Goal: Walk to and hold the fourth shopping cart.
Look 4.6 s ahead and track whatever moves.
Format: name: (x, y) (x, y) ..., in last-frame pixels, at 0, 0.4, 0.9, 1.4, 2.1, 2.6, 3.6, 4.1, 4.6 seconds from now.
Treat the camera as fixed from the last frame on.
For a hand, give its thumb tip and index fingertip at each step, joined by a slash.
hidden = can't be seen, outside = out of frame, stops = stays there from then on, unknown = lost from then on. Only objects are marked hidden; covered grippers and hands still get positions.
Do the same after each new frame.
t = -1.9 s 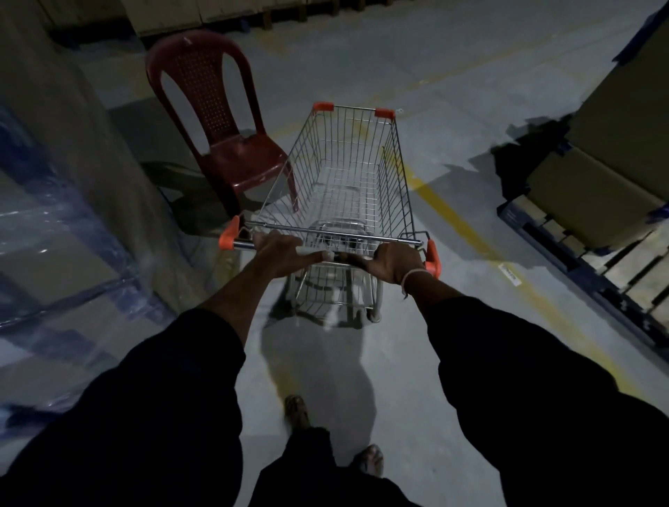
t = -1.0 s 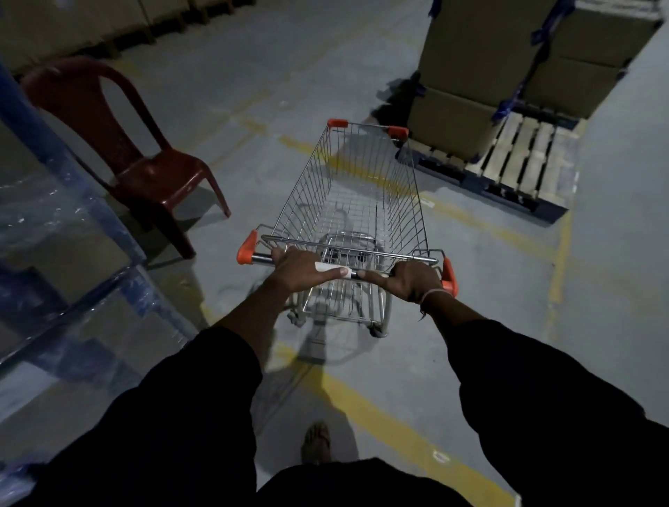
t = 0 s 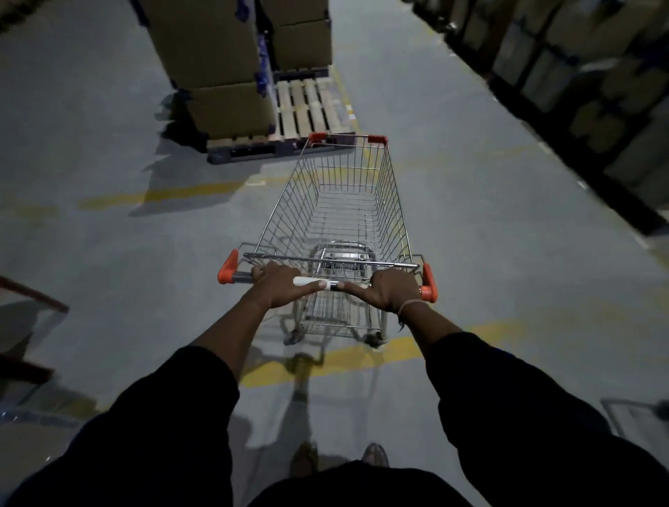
wire shopping cart with orange corners: (341, 216) (411, 223) (527, 241) (668, 240) outside outside outside outside outside
left hand: (327, 282)/(295, 293) (384, 288)/(352, 286) (475, 295)/(439, 282) (606, 279)/(554, 270) outside/(653, 225) outside outside outside outside
right hand: (340, 288)/(383, 301) (396, 295)/(437, 321) (488, 304)/(521, 345) (615, 294)/(644, 339) outside outside outside outside outside

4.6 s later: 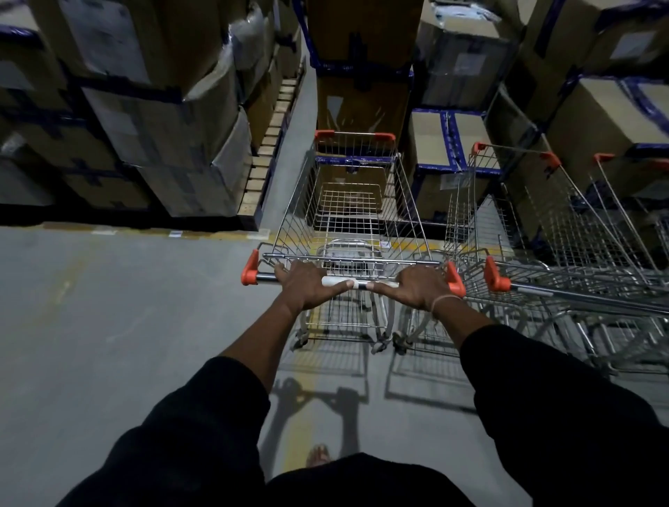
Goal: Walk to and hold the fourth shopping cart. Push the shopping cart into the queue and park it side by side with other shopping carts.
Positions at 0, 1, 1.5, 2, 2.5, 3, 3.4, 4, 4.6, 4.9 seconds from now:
wire shopping cart with orange corners: (352, 214) (354, 213) (354, 213) (360, 215) (364, 210) (363, 213) (364, 213) (363, 214) (363, 215) (370, 214)
wire shopping cart with orange corners: (520, 232) (520, 232) (520, 232) (528, 230) (514, 218) (518, 225) (511, 224) (503, 222) (503, 225) (509, 224)
left hand: (354, 283)/(322, 294) (361, 280)/(323, 295) (407, 276)/(385, 280) (478, 276)/(453, 271) (480, 277)/(454, 277) (481, 280)/(457, 272) (482, 281)/(458, 274) (485, 283)/(461, 267) (487, 285)/(454, 273) (511, 289)/(472, 264)
right hand: (369, 285)/(409, 296) (377, 284)/(415, 295) (416, 255)/(434, 267) (512, 270)/(516, 288) (504, 259)/(504, 272) (510, 274)/(518, 296) (496, 268)/(514, 293) (486, 269)/(503, 294) (486, 267)/(492, 284) (521, 275)/(515, 273)

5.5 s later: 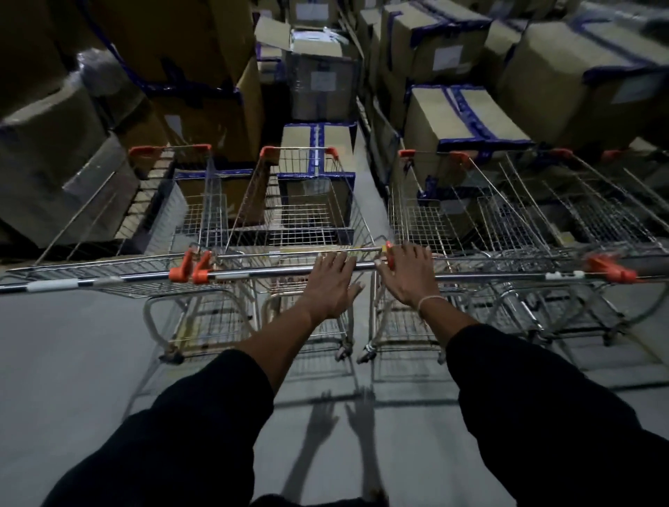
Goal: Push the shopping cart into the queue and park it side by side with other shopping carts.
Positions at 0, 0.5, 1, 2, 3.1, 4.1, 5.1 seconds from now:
wire shopping cart with orange corners: (298, 217) (300, 218) (303, 215) (311, 215) (313, 213) (298, 214) (297, 213)
wire shopping cart with orange corners: (455, 220) (461, 220) (458, 219) (432, 213) (433, 209) (423, 210) (423, 210)
left hand: (362, 283)/(353, 257) (411, 263)/(392, 241) (412, 272)/(389, 233) (404, 272)/(385, 237) (401, 268)/(386, 243) (258, 272)/(243, 245) (197, 274)/(190, 253)
right hand: (379, 261)/(394, 257) (426, 255)/(427, 277) (409, 247)/(413, 251) (402, 242)/(403, 257) (397, 250)/(397, 258) (262, 272)/(268, 247) (203, 280)/(198, 253)

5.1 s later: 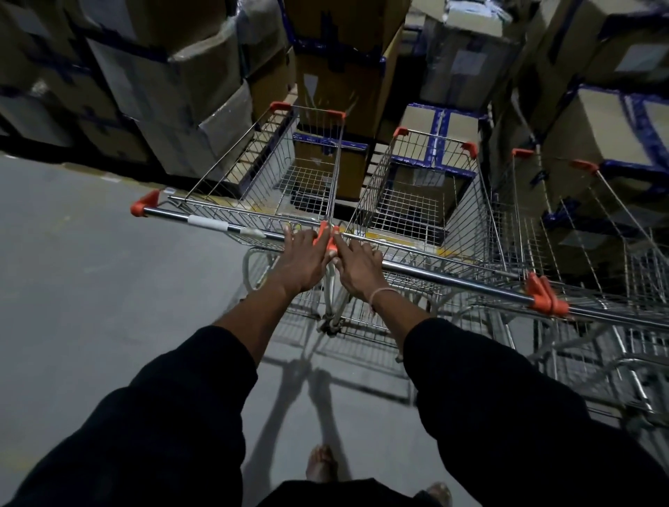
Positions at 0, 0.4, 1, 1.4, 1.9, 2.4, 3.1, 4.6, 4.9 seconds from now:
wire shopping cart with orange corners: (426, 209) (412, 207) stops
wire shopping cart with orange corners: (565, 240) (565, 240) (565, 240) (565, 240) (565, 240) (565, 240) (578, 249) (571, 247) (571, 247)
left hand: (333, 251)/(329, 227) (384, 265)/(376, 241) (654, 350)/(627, 317) outside outside outside outside outside outside
right hand: (336, 258)/(336, 229) (385, 270)/(391, 241) (655, 348)/(662, 315) outside outside outside outside outside outside

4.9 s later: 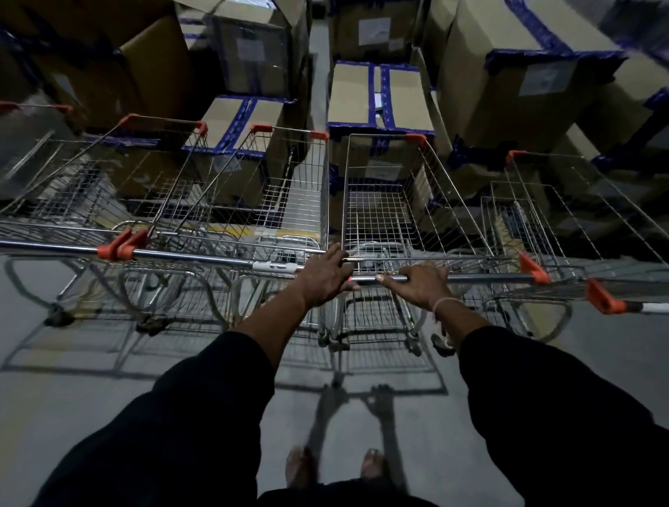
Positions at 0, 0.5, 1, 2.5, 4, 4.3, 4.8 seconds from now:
wire shopping cart with orange corners: (397, 211) (402, 215) (402, 214) (410, 216) stops
wire shopping cart with orange corners: (580, 230) (580, 230) (580, 230) (573, 229) (552, 232) (549, 230) (540, 230)
left hand: (359, 284)/(343, 271) (354, 284)/(342, 271) (380, 289)/(364, 264) (549, 306)/(517, 279) (610, 309)/(598, 297) (598, 304)/(589, 293) (613, 309)/(589, 287)
right hand: (376, 275)/(400, 279) (377, 278)/(398, 278) (397, 278)/(418, 274) (551, 290)/(558, 278) (662, 316)/outside (649, 313)/(657, 309) (652, 308)/(657, 307)

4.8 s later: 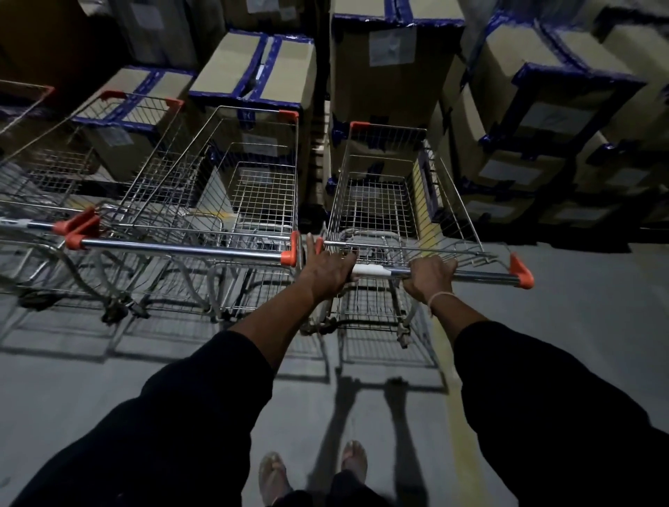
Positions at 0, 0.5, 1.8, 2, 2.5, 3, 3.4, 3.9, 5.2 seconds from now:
left hand: (357, 277)/(348, 256) (352, 272)/(343, 266) (265, 301)/(256, 261) (191, 324)/(184, 277) outside outside outside outside outside
right hand: (409, 278)/(416, 277) (402, 276)/(413, 270) (311, 304)/(328, 252) (264, 317)/(286, 257) (98, 337)/(131, 266) outside/(17, 222) outside/(23, 211) (4, 235)/(30, 211) (14, 235)/(35, 228)

